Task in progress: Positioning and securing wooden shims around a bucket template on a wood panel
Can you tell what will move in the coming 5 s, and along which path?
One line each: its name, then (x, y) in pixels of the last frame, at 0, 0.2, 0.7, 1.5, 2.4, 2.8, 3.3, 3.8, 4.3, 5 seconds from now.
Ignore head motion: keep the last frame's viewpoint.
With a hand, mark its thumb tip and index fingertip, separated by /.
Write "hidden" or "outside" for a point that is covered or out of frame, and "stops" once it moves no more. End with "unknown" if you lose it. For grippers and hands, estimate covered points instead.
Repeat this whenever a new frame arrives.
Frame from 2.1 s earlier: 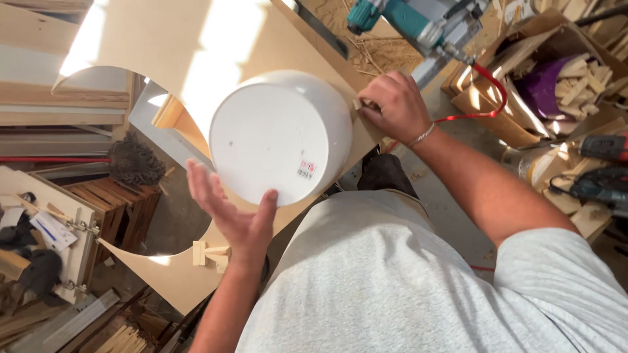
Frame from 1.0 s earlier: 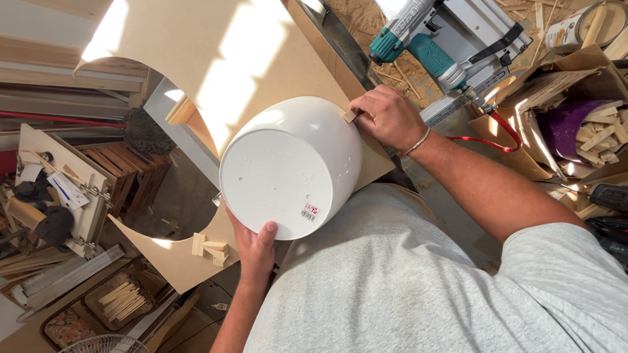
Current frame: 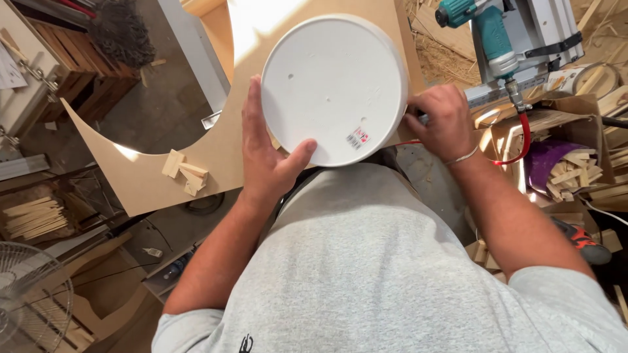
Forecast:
thin wooden shim: (379, 111) (371, 126) (352, 162) (349, 158) (349, 158) (349, 158) (348, 158) (344, 161) (339, 159) (337, 160)
left hand: (311, 140)/(253, 82) (314, 142)/(283, 91) (316, 143)/(281, 87) (314, 138)/(282, 85) (312, 139)/(280, 83) (312, 139)/(281, 85) (312, 139)/(283, 86) (308, 150)/(272, 94) (316, 176)/(309, 169) (316, 158)/(306, 161)
right hand: (407, 115)/(411, 105) (390, 135)/(401, 141) (345, 160)/(358, 168) (345, 163)/(353, 164) (348, 165)/(354, 166) (347, 163)/(354, 165) (347, 164)/(355, 163) (348, 165)/(354, 166) (344, 160)/(355, 162) (337, 168)/(351, 164)

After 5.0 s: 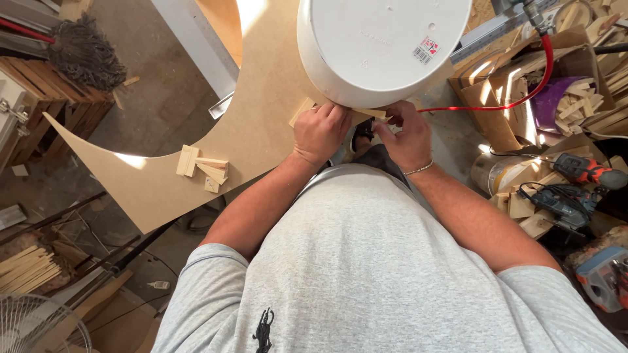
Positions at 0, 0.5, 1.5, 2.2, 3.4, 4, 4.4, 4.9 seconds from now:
flat wooden shim: (301, 111) (304, 109) (357, 117) stops
left hand: (349, 114)/(338, 120) (312, 122)/(297, 107) (349, 115)/(345, 118) (343, 113)/(331, 110) (339, 111)/(338, 115) (359, 118)/(351, 113) (352, 115)/(353, 114) (352, 114)/(351, 116)
right hand: (373, 121)/(389, 112) (375, 117)/(385, 108) (376, 120)/(389, 109) (377, 125)/(379, 129) (373, 126)/(388, 125) (374, 120)/(387, 111) (378, 122)/(389, 108) (379, 123)/(391, 114)

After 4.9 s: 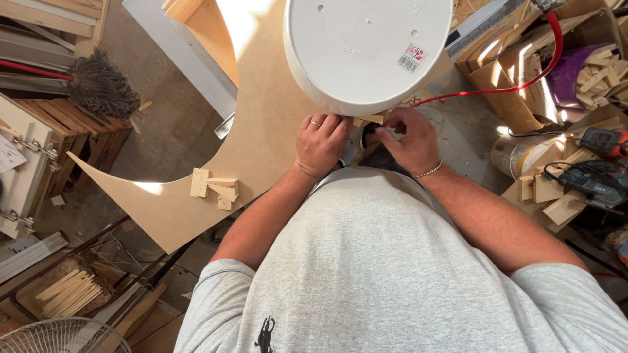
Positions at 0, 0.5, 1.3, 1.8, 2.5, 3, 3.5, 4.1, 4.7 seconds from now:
pale wooden shim strip: (222, 181) (222, 181) (220, 192) (256, 191) (366, 146) (366, 137) (358, 133) (359, 133) (368, 135)
left hand: (348, 124)/(348, 125) (319, 159)/(317, 153) (227, 206)/(219, 208) (244, 201)/(237, 192) (347, 146)/(352, 133) (348, 144)/(353, 129) (349, 152)/(356, 132) (355, 156)/(356, 130) (353, 156)/(355, 131)
right hand: (378, 127)/(389, 117) (385, 133)/(404, 135) (340, 183)/(356, 185) (338, 172)/(334, 164) (363, 152)/(369, 149) (360, 144)/(370, 146) (354, 134)/(362, 141) (354, 137)/(363, 140) (355, 141)/(363, 143)

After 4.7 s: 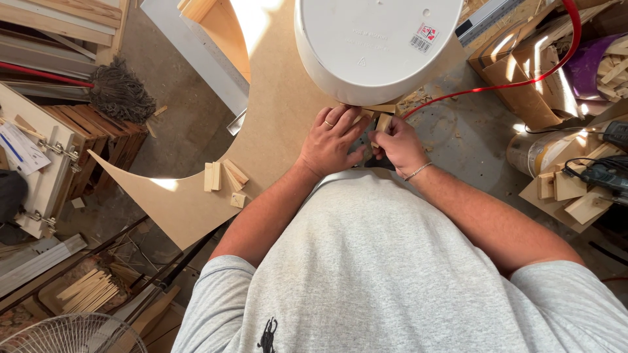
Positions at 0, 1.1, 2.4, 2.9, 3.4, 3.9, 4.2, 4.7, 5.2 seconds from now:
pale wooden shim strip: (382, 126) (371, 121) (372, 121) (377, 123) (376, 120) (370, 121) stops
left hand: (367, 146)/(369, 119) (355, 133)/(373, 120) (360, 139)/(371, 122) (363, 141)/(369, 124) (355, 134)/(376, 120) stops

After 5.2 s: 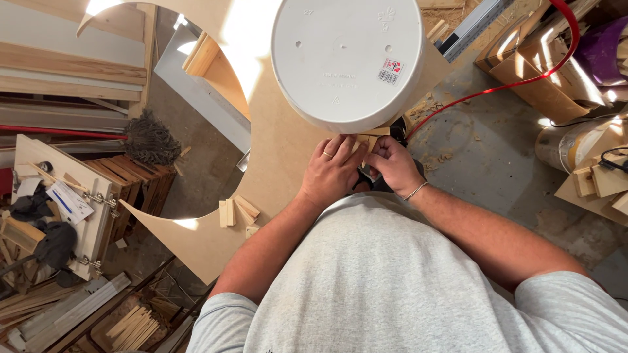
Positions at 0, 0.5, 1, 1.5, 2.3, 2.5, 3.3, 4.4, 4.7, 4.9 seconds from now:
left hand: (355, 164)/(365, 147) (353, 163)/(364, 147) (356, 160)/(360, 148) (357, 161)/(359, 151) (344, 156)/(348, 147) (339, 161)/(338, 155) (351, 151)/(351, 152) (357, 155)/(360, 146) (354, 157)/(356, 146) (353, 159)/(359, 146)

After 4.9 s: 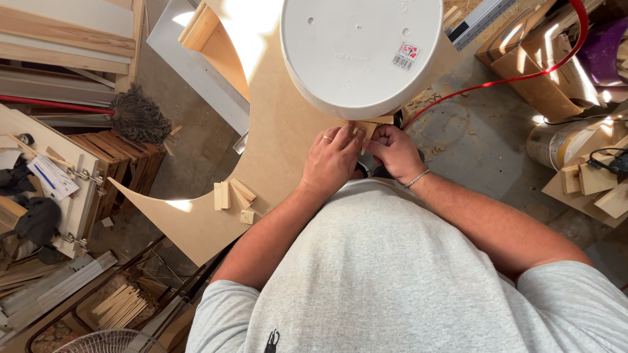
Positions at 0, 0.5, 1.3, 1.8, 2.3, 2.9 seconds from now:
right hand: (364, 142)/(372, 142) (366, 142)/(372, 140) (383, 125)/(382, 111) (382, 126)/(383, 112) (386, 131)/(393, 111) (382, 143)/(375, 131)

